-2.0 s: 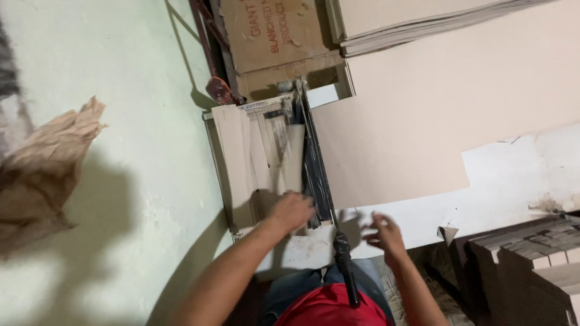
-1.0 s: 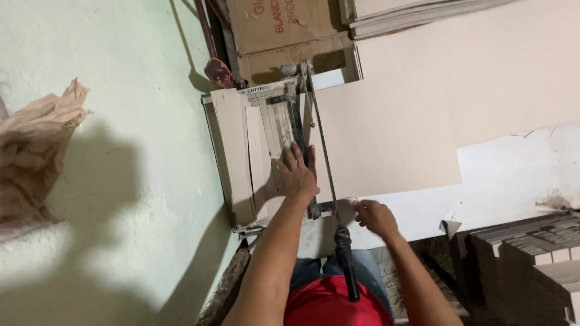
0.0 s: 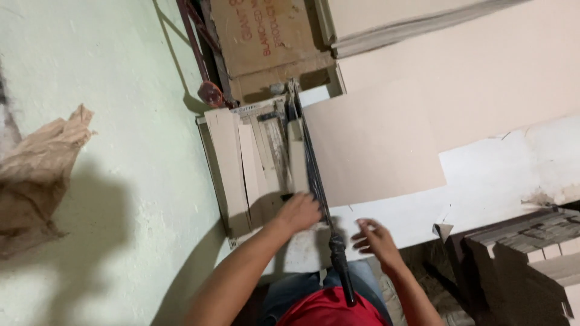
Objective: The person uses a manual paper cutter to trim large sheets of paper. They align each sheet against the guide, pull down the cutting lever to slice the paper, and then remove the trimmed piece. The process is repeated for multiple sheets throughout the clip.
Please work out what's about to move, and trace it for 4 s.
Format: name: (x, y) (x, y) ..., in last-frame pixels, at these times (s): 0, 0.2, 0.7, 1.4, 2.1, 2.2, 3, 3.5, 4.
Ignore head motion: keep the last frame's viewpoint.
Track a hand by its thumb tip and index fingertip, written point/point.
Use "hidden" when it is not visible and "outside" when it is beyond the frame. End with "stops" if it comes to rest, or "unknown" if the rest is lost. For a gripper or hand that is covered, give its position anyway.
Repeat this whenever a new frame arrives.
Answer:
paper cutter lever with black handle: (333, 228) (333, 228) (333, 228) (323, 205) (331, 225) stops
beige cardboard sheet: (373, 145) (374, 141) (363, 147) (365, 146) (365, 146) (365, 146) (366, 149) (369, 156) (352, 155)
narrow cardboard strip: (298, 163) (246, 161) (238, 160) (238, 160) hidden hidden hidden hidden hidden
narrow cardboard strip: hidden hidden hidden (302, 156) (270, 164) (248, 162) (232, 169) (236, 170) (237, 165)
left hand: (307, 214)/(304, 218) (267, 214)/(268, 210) (304, 194)/(299, 159) (309, 195)/(300, 153) (286, 218)/(283, 216) (271, 213)/(268, 204) (251, 196)/(257, 170) (251, 201)/(262, 173) (258, 184)/(230, 160)
right hand: (360, 219)/(357, 220) (377, 188)/(387, 195) (363, 198)/(364, 209) (327, 245)/(332, 223) (358, 228)/(355, 224) (362, 224)/(360, 223) (374, 201)/(383, 204) (388, 204)/(390, 212) (362, 203)/(361, 206)

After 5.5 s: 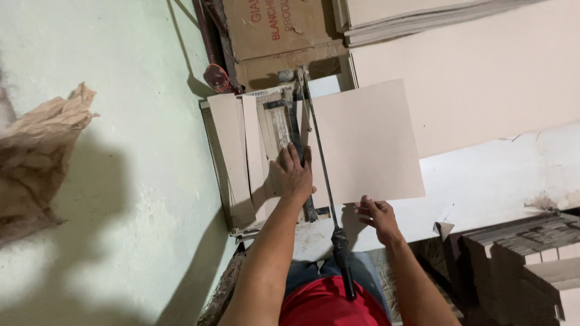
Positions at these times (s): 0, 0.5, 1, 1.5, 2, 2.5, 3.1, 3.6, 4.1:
paper cutter lever with black handle: (335, 221) (331, 210) (329, 200) (335, 220) stops
beige cardboard sheet: (361, 145) (366, 145) (366, 145) (366, 145) (370, 158) (354, 146) stops
narrow cardboard strip: hidden hidden (313, 153) (294, 162) (239, 150) (237, 150) (222, 149) hidden hidden
left hand: (314, 189)/(306, 158) (315, 189)/(306, 147) (314, 189)/(306, 146) (305, 208)/(304, 210) (263, 199)/(260, 191) (247, 175)/(247, 179) (253, 169)/(232, 150) (254, 163)/(220, 143) (253, 165)/(218, 157)
right hand: (360, 195)/(359, 204) (323, 246)/(337, 219) (327, 235)/(336, 216) (361, 224)/(354, 227) (383, 202)/(386, 211) (364, 194)/(359, 203) (365, 194)/(363, 203) (363, 196)/(355, 204) (337, 191)/(333, 197)

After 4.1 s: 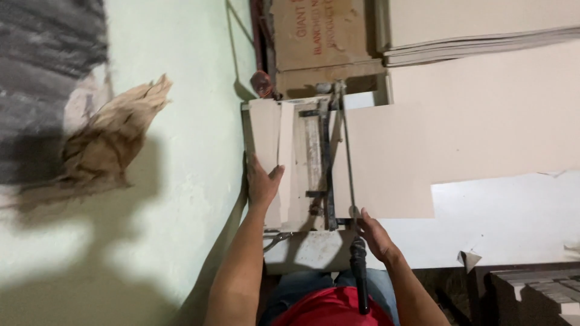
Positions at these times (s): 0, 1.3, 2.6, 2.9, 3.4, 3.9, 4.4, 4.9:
paper cutter lever with black handle: (355, 228) (355, 228) (355, 228) (355, 228) (355, 228) (356, 231) (352, 211) (358, 231)
narrow cardboard strip: hidden hidden (336, 170) (271, 157) hidden hidden hidden hidden
narrow cardboard strip: hidden hidden hidden hidden hidden hidden (341, 157) (331, 164)
left hand: (284, 169)/(252, 158) (338, 193)/(333, 157) (334, 213)/(333, 219) (284, 200)/(283, 199) (327, 193)/(329, 165) (336, 202)/(334, 161) (340, 203)/(337, 160) (337, 215)/(336, 216)
right hand: (361, 203)/(356, 210) (389, 215)/(384, 219) (378, 247)/(368, 240) (395, 217)/(393, 218) (382, 212)/(374, 222) (341, 259)/(364, 229) (345, 252)/(358, 234) (383, 233)/(371, 237)

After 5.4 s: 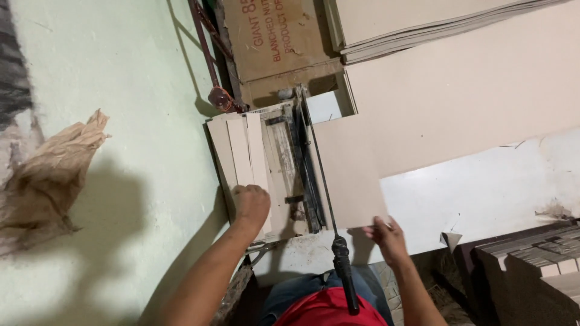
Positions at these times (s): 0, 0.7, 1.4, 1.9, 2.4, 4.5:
paper cutter lever with black handle: (335, 230) (335, 230) (332, 213) (336, 231) stops
beige cardboard sheet: (347, 172) (336, 157) (336, 157) (342, 167) (336, 178) (332, 165)
narrow cardboard strip: hidden hidden (313, 162) (301, 173) (239, 164) hidden
left hand: (257, 205)/(255, 197) (315, 202)/(299, 167) (318, 201)/(307, 158) (305, 207)/(301, 210) (261, 217)/(264, 209) (312, 182)/(321, 184)
right hand: (375, 217)/(375, 216) (349, 223)/(376, 205) (342, 254)/(344, 230) (357, 206)/(370, 193) (362, 211)/(362, 205) (346, 228)/(344, 219)

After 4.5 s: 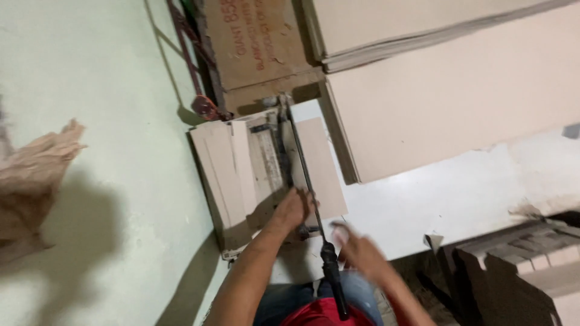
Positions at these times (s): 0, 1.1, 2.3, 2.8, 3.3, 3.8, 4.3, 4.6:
paper cutter lever with black handle: (323, 235) (323, 235) (321, 219) (324, 233) stops
beige cardboard sheet: (319, 169) (316, 187) (317, 164) (317, 164) (320, 165) (312, 179) (299, 168) (298, 167)
narrow cardboard strip: hidden hidden (299, 168) (298, 168) (223, 171) (217, 172) (219, 174) hidden
left hand: (299, 187)/(309, 189) (282, 211)/(282, 192) (308, 205)/(294, 164) (317, 193)/(309, 176) (258, 216)/(258, 213) (242, 191)/(209, 171) (293, 189)/(284, 158) (304, 204)/(293, 166)
right hand: (334, 231)/(332, 223) (334, 209)/(337, 204) (319, 250)/(327, 232) (324, 244)/(331, 231) (321, 195)/(336, 187) (322, 202)/(324, 201) (319, 193)/(316, 187) (318, 196)/(314, 186)

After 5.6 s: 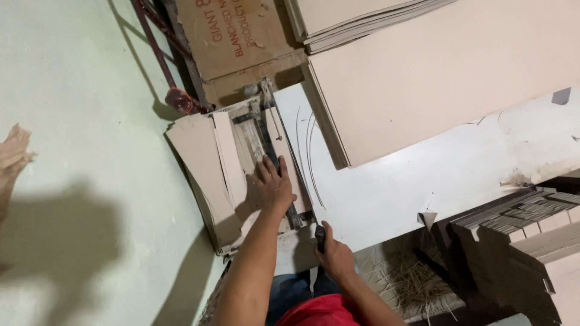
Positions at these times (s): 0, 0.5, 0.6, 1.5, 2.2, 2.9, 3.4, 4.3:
paper cutter lever with black handle: (314, 210) (314, 225) (314, 225) (316, 224) stops
beige cardboard sheet: (285, 158) (288, 155) (284, 162) (217, 181) (206, 175) (175, 163) (205, 166) (204, 167)
pile of cardboard strips: (210, 174) (210, 174) (210, 174) (216, 180) (217, 174) (220, 175) (226, 177) (223, 180)
left hand: (296, 198)/(280, 157) (307, 200)/(303, 195) (292, 216)/(302, 210) (184, 164)/(162, 163) (216, 169)/(194, 160) (179, 169)/(179, 171) (222, 172)/(194, 156) (220, 173)/(191, 162)
right hand: (315, 249)/(322, 223) (313, 261)/(318, 230) (312, 264)/(316, 231) (306, 253)/(310, 222) (240, 176)/(240, 163) (237, 166)/(236, 158) (229, 167)/(251, 145) (221, 147)/(229, 130)

